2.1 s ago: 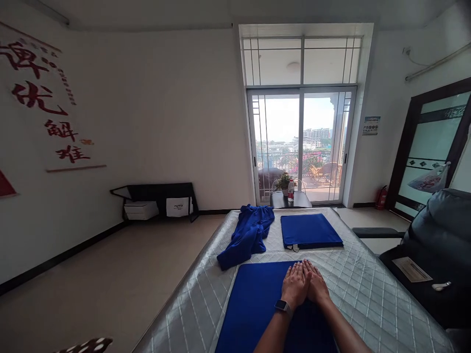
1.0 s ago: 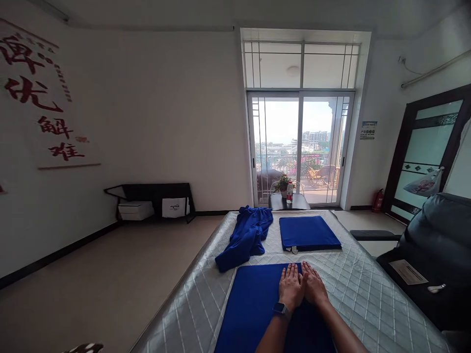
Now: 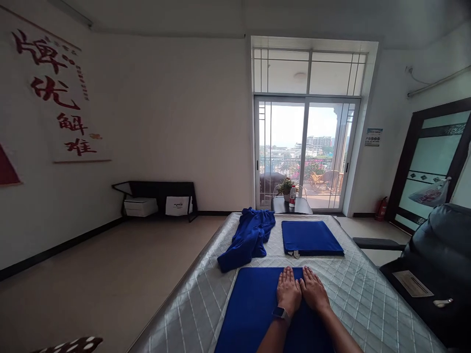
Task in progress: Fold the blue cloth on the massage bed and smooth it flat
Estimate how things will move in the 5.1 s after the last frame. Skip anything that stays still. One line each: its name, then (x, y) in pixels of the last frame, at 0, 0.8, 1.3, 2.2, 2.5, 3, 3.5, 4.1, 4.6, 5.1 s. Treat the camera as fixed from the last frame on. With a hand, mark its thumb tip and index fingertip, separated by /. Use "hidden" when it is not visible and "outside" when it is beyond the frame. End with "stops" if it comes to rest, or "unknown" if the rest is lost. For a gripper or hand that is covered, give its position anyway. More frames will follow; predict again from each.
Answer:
left hand: (297, 281)/(292, 268) (285, 280)/(283, 267) (271, 279)/(271, 267) (251, 278)/(251, 267) (248, 277)/(248, 267) (249, 278)/(249, 267) (249, 277)/(248, 267) (252, 277)/(250, 266) (306, 279)/(305, 270) (309, 278)/(308, 269)

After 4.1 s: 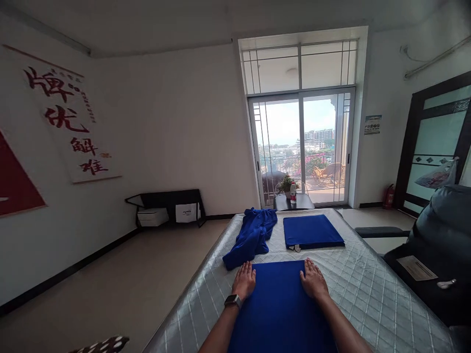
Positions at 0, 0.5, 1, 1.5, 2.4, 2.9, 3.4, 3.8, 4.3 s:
left hand: (254, 272)/(253, 262) (305, 270)/(305, 262) (308, 269)/(308, 261) (297, 271)/(295, 261) (256, 270)/(256, 261) (258, 267)/(253, 260) (309, 284)/(303, 270) (295, 283)/(290, 271) (260, 283)/(256, 270)

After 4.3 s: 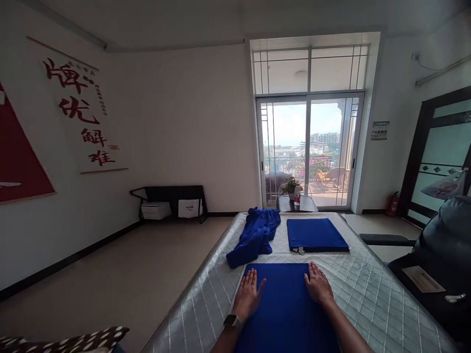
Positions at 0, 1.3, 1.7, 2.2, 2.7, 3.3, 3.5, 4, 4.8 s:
left hand: (263, 284)/(259, 271) (255, 282)/(248, 272) (280, 289)/(277, 275) (314, 291)/(309, 277) (280, 290)/(274, 276) (257, 286)/(252, 275) stops
right hand: (306, 276)/(310, 264) (306, 291)/(310, 277) (307, 291)/(311, 277) (311, 295)/(310, 278) (309, 291)/(312, 277) (306, 291)/(311, 277) (305, 292)/(310, 277) (304, 292)/(310, 277) (310, 301)/(312, 286)

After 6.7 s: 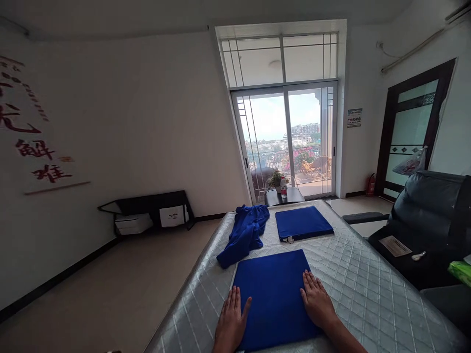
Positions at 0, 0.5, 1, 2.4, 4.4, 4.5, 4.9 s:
left hand: (248, 306)/(243, 288) (247, 304)/(241, 290) (247, 306)/(244, 291) (249, 325)/(242, 305) (298, 328)/(290, 303) unknown
right hand: (302, 291)/(303, 275) (301, 296)/(303, 280) (302, 306)/(305, 287) (302, 306)/(304, 287) (307, 320)/(308, 299) stops

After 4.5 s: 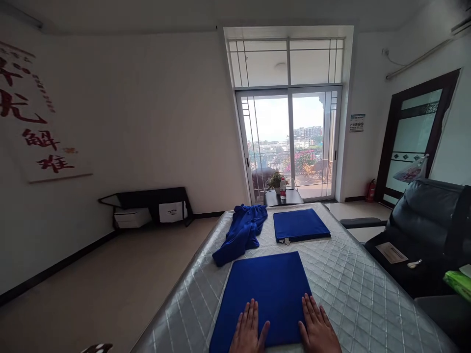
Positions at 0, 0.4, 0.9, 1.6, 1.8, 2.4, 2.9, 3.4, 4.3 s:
right hand: (299, 322)/(302, 301) (300, 323)/(301, 301) (299, 323)/(300, 301) (290, 297)/(293, 281) (291, 294)/(295, 278) (297, 299)/(294, 281) (295, 294)/(296, 278) (293, 295)/(295, 279) (287, 262)/(290, 252)

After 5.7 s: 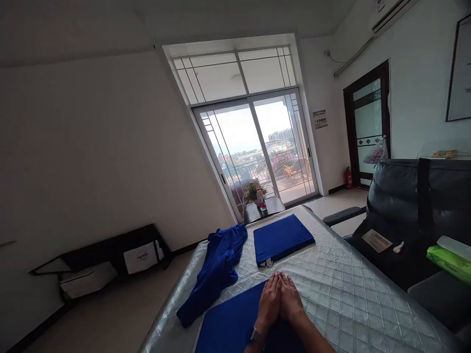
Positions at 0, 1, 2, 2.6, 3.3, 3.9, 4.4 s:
left hand: (281, 284)/(281, 273) (221, 313)/(213, 305) (220, 315)/(212, 306) stops

